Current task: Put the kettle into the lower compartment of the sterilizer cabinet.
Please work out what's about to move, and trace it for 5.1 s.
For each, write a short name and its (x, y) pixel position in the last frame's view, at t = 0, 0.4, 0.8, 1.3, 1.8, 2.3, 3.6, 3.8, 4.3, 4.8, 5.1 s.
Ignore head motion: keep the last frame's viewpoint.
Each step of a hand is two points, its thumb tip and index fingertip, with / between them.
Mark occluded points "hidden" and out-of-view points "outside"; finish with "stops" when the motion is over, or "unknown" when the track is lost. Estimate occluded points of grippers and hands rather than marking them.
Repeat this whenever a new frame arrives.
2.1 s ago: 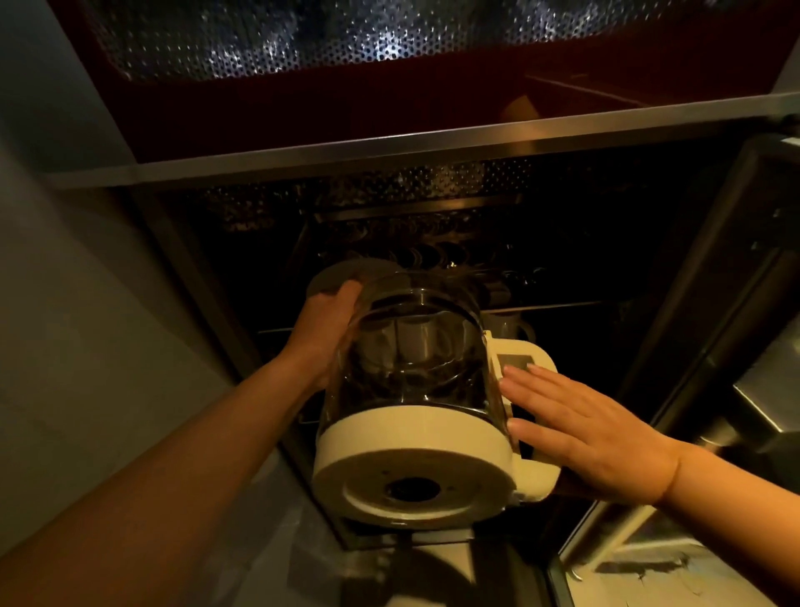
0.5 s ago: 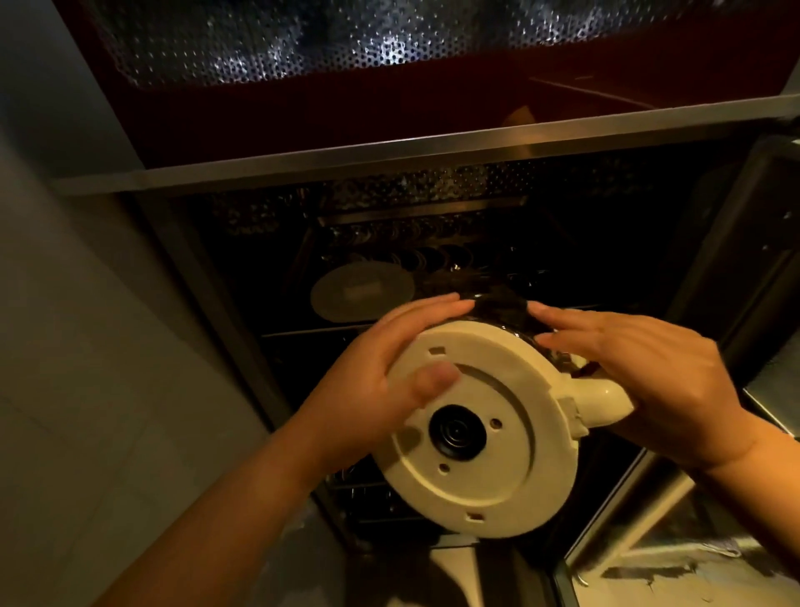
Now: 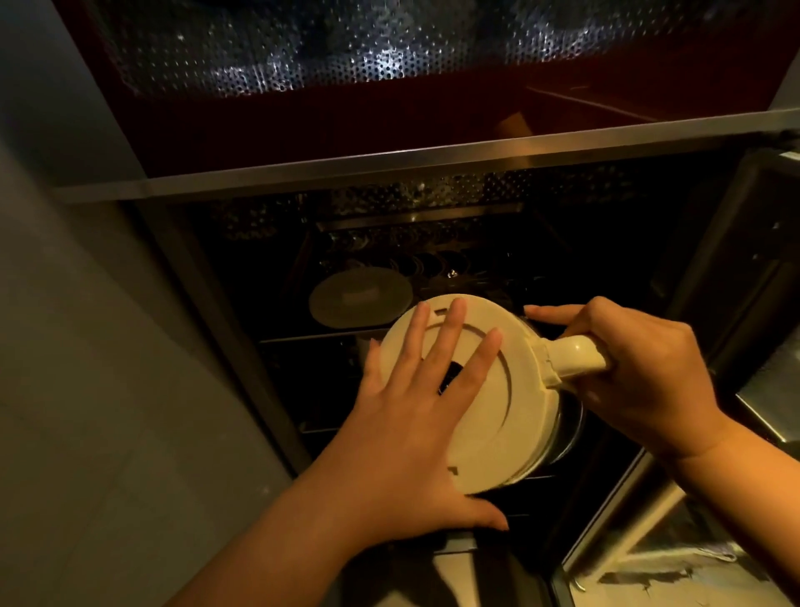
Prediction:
glass kettle with cream base and handle: (481, 394) (466, 373) (479, 352) (509, 295) (526, 289) (522, 263) (501, 242) (499, 238) (499, 245) stops
left hand: (513, 519)/(497, 326) (465, 472)/(485, 322) (470, 447)/(501, 320) (477, 340)/(524, 262) (456, 317)/(554, 241) (544, 307)/(505, 187) (523, 352)/(536, 268) (518, 347)/(535, 268) (513, 360)/(529, 293) (509, 358)/(530, 307) (535, 355)/(543, 279)
right hand: (527, 363)/(553, 344) (529, 349)/(529, 303) (550, 357)/(544, 316) (590, 295)/(588, 260) (604, 316)/(606, 252) (546, 307)/(579, 209) (511, 293)/(546, 241) (503, 306)/(544, 252) (501, 337)/(531, 285) (507, 342)/(512, 306) (535, 363)/(545, 292)

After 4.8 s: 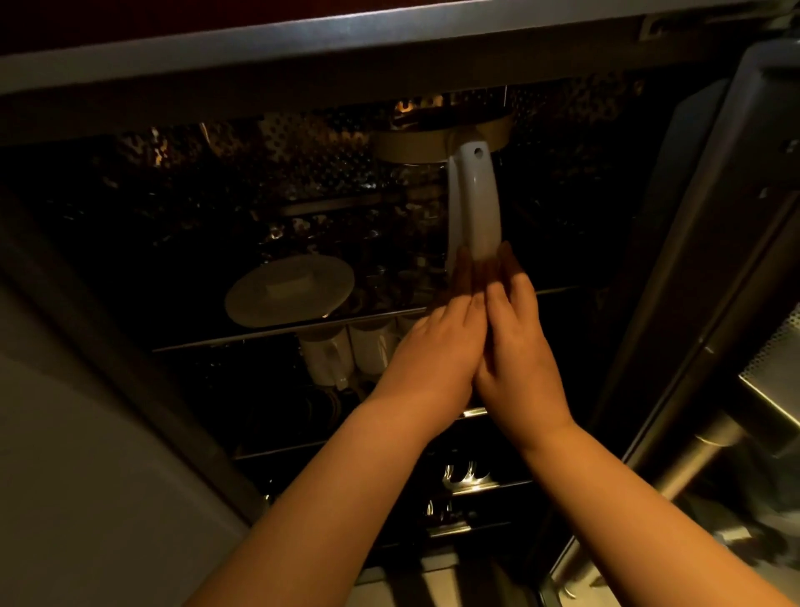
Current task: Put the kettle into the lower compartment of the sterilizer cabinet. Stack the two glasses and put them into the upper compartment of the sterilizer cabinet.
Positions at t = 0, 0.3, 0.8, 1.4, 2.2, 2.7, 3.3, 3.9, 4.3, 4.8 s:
glass kettle with cream base and handle: (445, 210) (444, 194) stops
left hand: (471, 350)/(492, 285) (497, 342)/(501, 240) outside unknown
right hand: (467, 330)/(470, 285) (499, 353)/(505, 259) outside unknown

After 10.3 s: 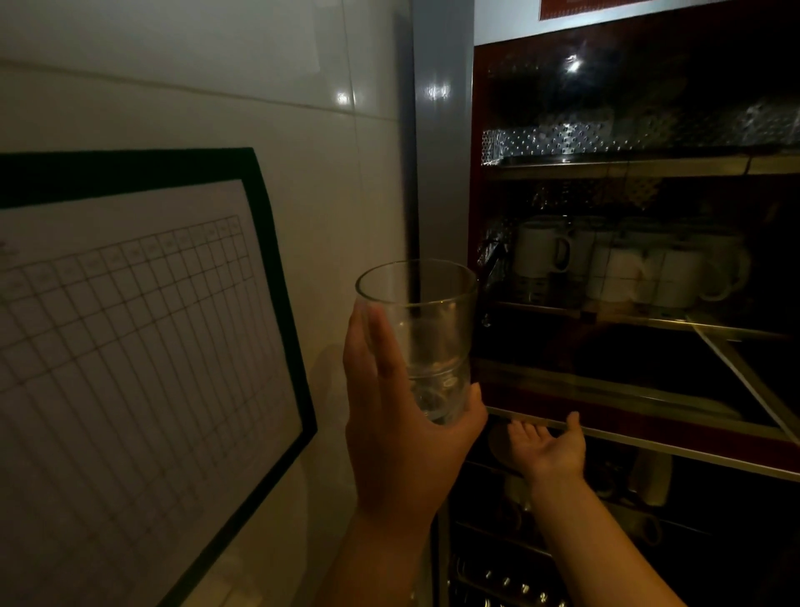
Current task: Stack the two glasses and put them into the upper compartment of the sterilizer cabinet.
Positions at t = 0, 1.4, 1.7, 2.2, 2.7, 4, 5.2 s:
short clear glass: (431, 392) (337, 439) (337, 440) (329, 452) (328, 447) (435, 421) (710, 250)
tall clear glass: (419, 335) (322, 368) (318, 370) (306, 380) (311, 378) (428, 342) (724, 184)
red-framed glass upper cabinet door: (625, 219) (626, 227) (620, 216) (644, 214) (613, 207) hidden outside
left hand: (481, 379)/(364, 293) (406, 416)/(226, 313) (403, 414)/(224, 319) (400, 431)/(208, 333) (408, 417)/(228, 328) (538, 402)/(362, 279) (796, 270)/(657, 122)
right hand: (567, 407)/(532, 419) (390, 260)/(384, 245) (392, 225)/(391, 209) (342, 201)/(379, 206) (257, 207)/(281, 193) (364, 315)/(495, 206) (700, 230)/(720, 155)

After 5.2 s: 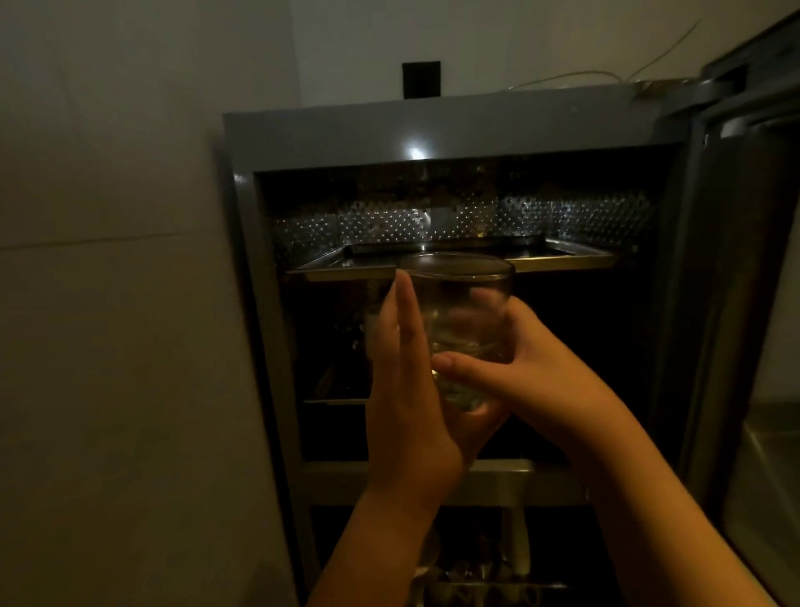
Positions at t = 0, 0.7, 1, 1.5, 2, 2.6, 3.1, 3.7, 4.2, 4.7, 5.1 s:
short clear glass: (460, 379) (452, 274) (422, 258) (416, 232) (420, 223) (417, 217) (417, 218) (426, 216) (431, 230) (434, 230) (427, 237)
tall clear glass: (459, 320) (501, 187) (526, 179) (525, 210) (521, 220) (510, 219) (508, 212) (503, 204) (496, 205) (496, 204) (491, 215)
left hand: (527, 386)/(395, 270) (494, 284)/(426, 179) (454, 264)/(418, 200) (444, 232)/(409, 210) (445, 226)/(408, 201) (449, 226)/(399, 193) (450, 215)/(394, 186) (458, 216)/(407, 199) (459, 228)/(412, 213) (461, 228)/(411, 208) (450, 245)/(406, 213)
right hand: (438, 373)/(459, 288) (474, 207)/(492, 171) (489, 196)/(515, 159) (490, 217)/(523, 181) (481, 223)/(513, 195) (471, 231)/(521, 183) (468, 230)/(524, 205) (469, 228)/(509, 228) (470, 230)/(511, 220) (478, 236)/(521, 208) (484, 239)/(514, 226)

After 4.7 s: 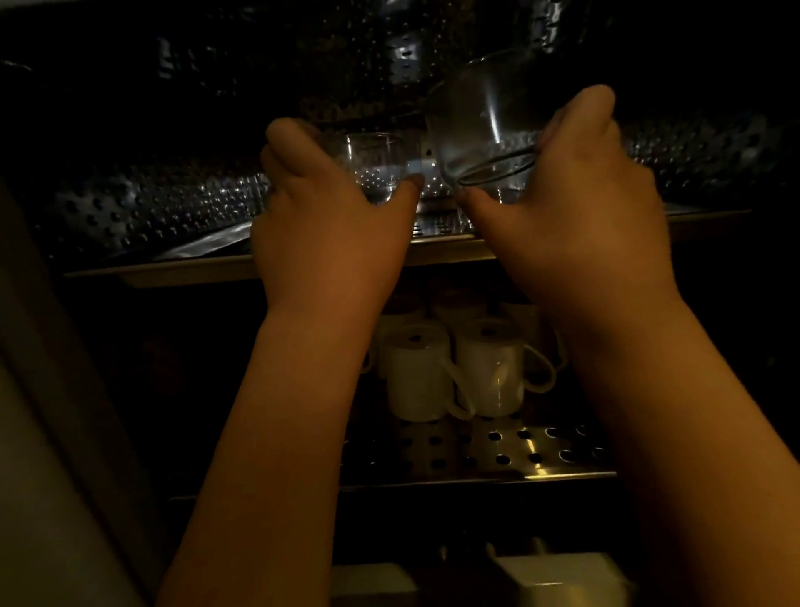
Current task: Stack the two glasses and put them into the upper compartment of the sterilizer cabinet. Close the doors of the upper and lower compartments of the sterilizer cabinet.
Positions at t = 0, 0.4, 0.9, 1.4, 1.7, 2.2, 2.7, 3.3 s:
short clear glass: (372, 173) (354, 186) (354, 186) (354, 186) (354, 186) (354, 186) (354, 186) hidden
tall clear glass: (491, 131) (483, 149) (481, 156) stops
left hand: (424, 164)/(319, 126) (399, 202)/(298, 131) (422, 251)/(374, 209) (421, 258)/(383, 211) (447, 289)/(404, 225) unknown
right hand: (460, 182)/(550, 115) (474, 185)/(539, 153) (450, 260)/(467, 209) (455, 271)/(472, 226) (473, 310)/(486, 221) unknown

